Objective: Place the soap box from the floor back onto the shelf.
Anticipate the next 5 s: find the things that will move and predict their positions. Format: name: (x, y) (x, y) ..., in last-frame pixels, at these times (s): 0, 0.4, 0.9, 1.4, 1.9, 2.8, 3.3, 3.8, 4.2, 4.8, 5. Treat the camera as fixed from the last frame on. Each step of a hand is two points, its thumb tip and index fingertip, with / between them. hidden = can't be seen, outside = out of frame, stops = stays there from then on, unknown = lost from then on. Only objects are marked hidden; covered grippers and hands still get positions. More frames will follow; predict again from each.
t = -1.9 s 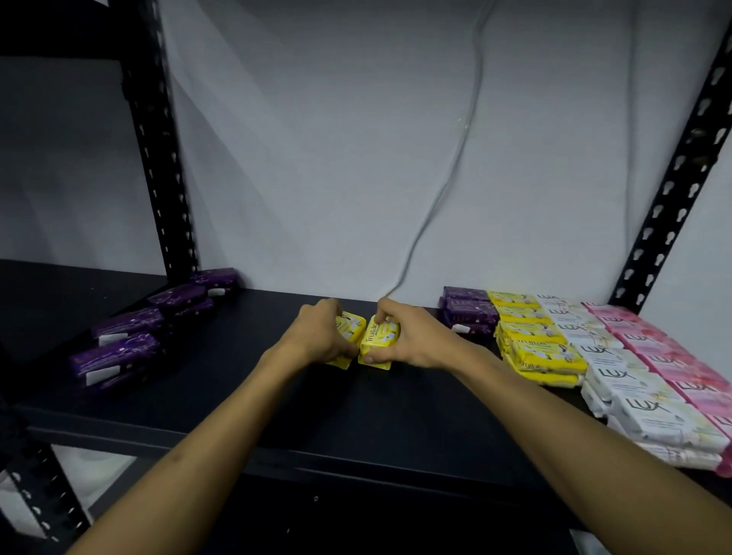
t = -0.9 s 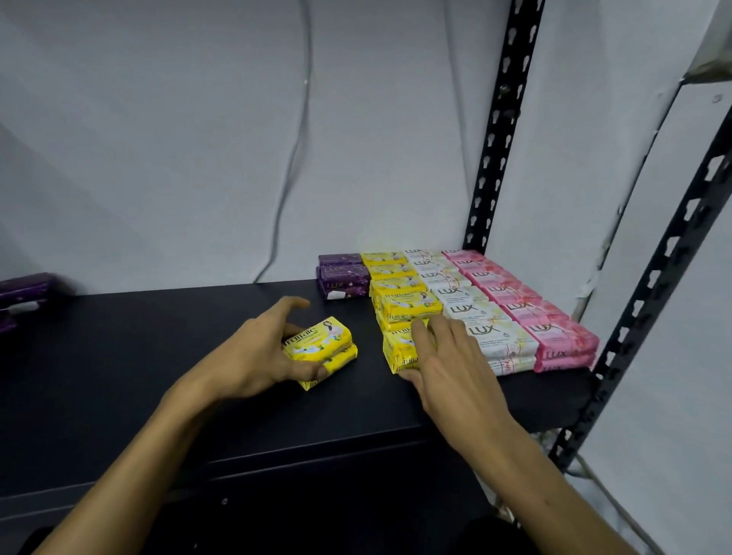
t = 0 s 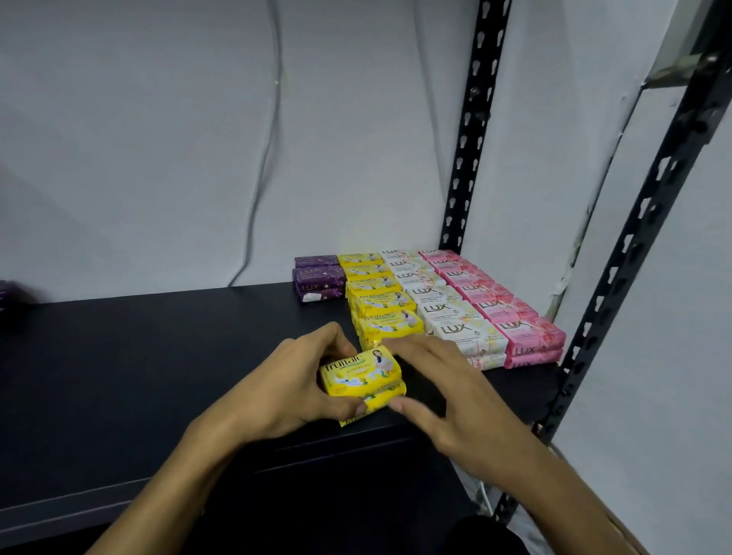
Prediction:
yellow soap bar stack: (363, 382) (402, 366) (413, 360) (404, 361) (409, 360) (389, 358) stops
purple Lux soap stack: hidden hidden hidden hidden hidden hidden outside outside outside (204, 382) (236, 365)
purple Lux soap stack: hidden hidden hidden hidden hidden hidden outside outside outside (166, 341) (158, 341)
left hand: (368, 410)/(357, 362) (403, 370)/(385, 316) (378, 300)/(362, 292) (377, 299)/(374, 306) (377, 302)/(361, 298) outside outside outside outside (147, 335)/(151, 323) (171, 357)/(166, 324)
right hand: (389, 402)/(382, 340) (410, 391)/(409, 350) (418, 376)/(407, 335) (411, 372)/(404, 342) (412, 377)/(404, 340) (19, 438)/(10, 377) outside outside outside (211, 399)/(192, 354) (240, 389)/(221, 339)

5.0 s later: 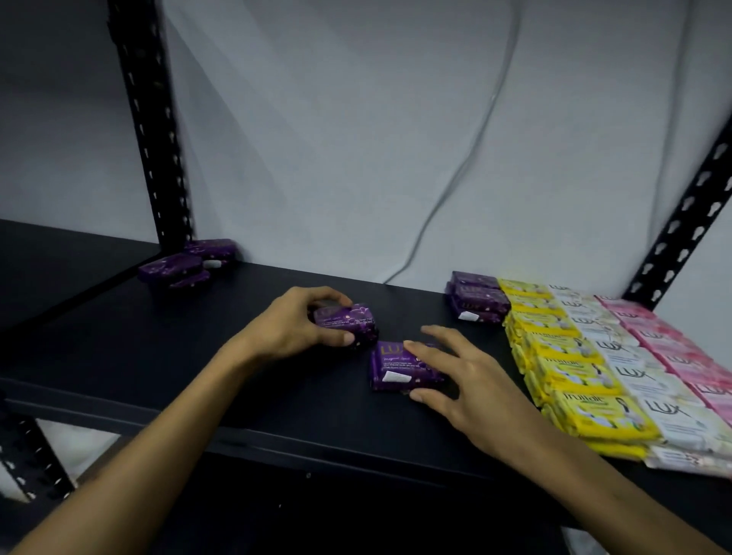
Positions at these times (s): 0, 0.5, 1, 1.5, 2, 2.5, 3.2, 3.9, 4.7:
purple Lux soap stack: (403, 366) (404, 346) (472, 320) (484, 317) stops
purple Lux soap stack: (347, 324) (361, 313) (391, 328) (475, 352) (486, 346) (492, 342) stops
purple Lux soap stack: (174, 274) (174, 274) (174, 274) (174, 274) (174, 274) (174, 274) (174, 274) (178, 268) (151, 267)
left hand: (354, 342)/(351, 310) (365, 333)/(366, 295) (390, 350)/(396, 310) (475, 376)/(460, 313) (483, 366)/(466, 327) (464, 286)/(496, 303) (416, 277)/(415, 279) (195, 283)/(161, 242) (164, 279)/(137, 249)
right hand: (410, 392)/(401, 339) (410, 357)/(391, 315) (483, 331)/(468, 301) (485, 324)/(481, 289) (495, 362)/(487, 335) (490, 361)/(491, 320) (437, 335)/(444, 302) (240, 283)/(246, 252) (206, 267)/(200, 236)

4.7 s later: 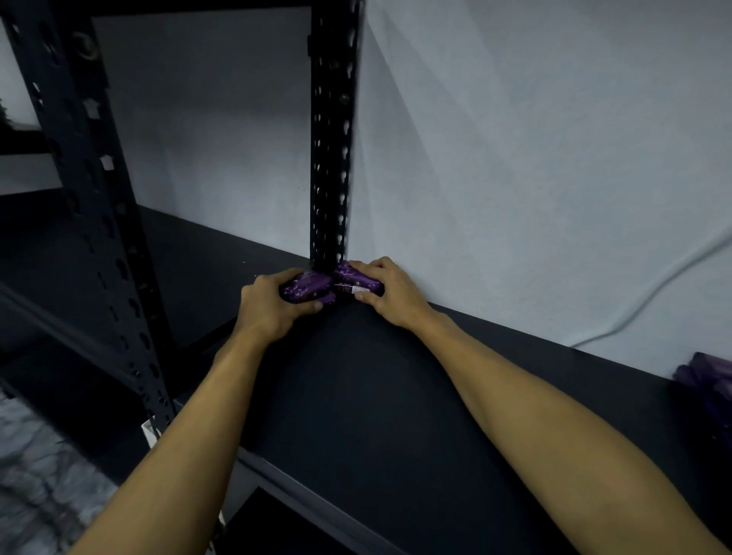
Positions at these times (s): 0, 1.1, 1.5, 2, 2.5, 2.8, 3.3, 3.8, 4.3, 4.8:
purple Lux soap stack: (308, 288) (522, 444) (628, 532) (606, 529) outside outside outside outside outside outside
purple Lux soap stack: (358, 280) (707, 553) outside outside outside outside outside outside stops
left hand: (323, 308)/(299, 270) (535, 486)/(514, 383) (640, 522)/(577, 407) (609, 498)/(618, 468) outside/(651, 501) outside/(705, 500) outside outside outside outside
right hand: (357, 294)/(355, 260) outside/(702, 485) outside outside outside outside outside outside outside outside

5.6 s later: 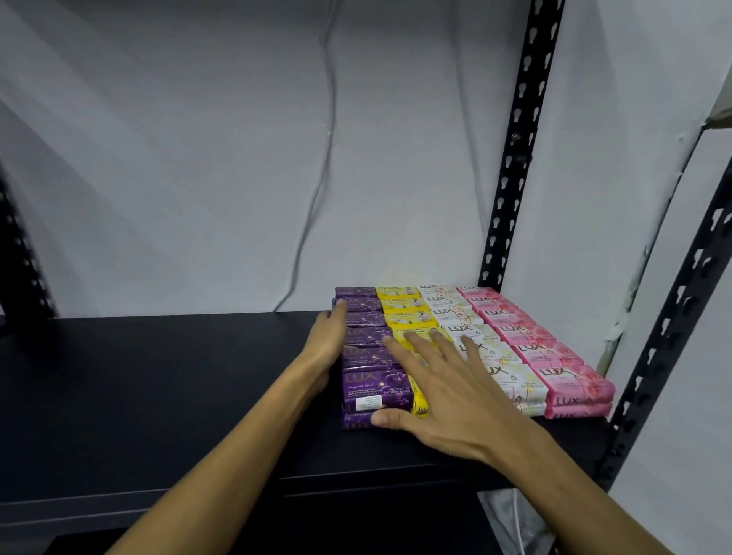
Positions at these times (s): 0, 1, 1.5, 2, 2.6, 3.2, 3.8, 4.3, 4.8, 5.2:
left hand: (344, 298)/(349, 317) (342, 291)/(360, 300) (337, 281)/(354, 300) (402, 359)/(368, 328) (465, 413)/(453, 334) (454, 418)/(459, 350) (468, 403)/(456, 347) (448, 340)/(422, 314) (447, 326)/(423, 304) (445, 328)/(422, 306)
right hand: (374, 414)/(386, 332) (363, 415)/(364, 338) (373, 393)/(378, 317) (471, 416)/(477, 346) (482, 416)/(477, 335) (480, 411)/(472, 341) (481, 396)/(477, 339) (467, 332)/(483, 309) (507, 261)/(510, 290) (509, 264)/(509, 303)

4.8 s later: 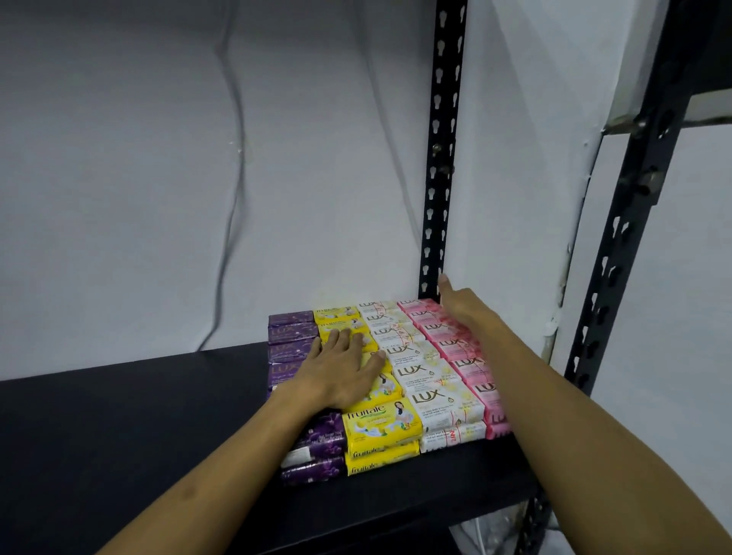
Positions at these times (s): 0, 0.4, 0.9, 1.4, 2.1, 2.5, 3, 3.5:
left hand: (382, 350)/(359, 327) (381, 352)/(359, 328) (380, 352)/(358, 329) (380, 352)/(358, 329) (381, 353)/(358, 329) (359, 313)/(358, 309) (274, 338)/(302, 347) (270, 322)/(296, 331)
right hand: (439, 274)/(448, 301) (444, 275)/(449, 314) (437, 282)/(445, 324) (441, 296)/(456, 330) (454, 317)/(476, 348) (427, 309)/(459, 310) (323, 371)/(345, 341) (294, 379)/(320, 341)

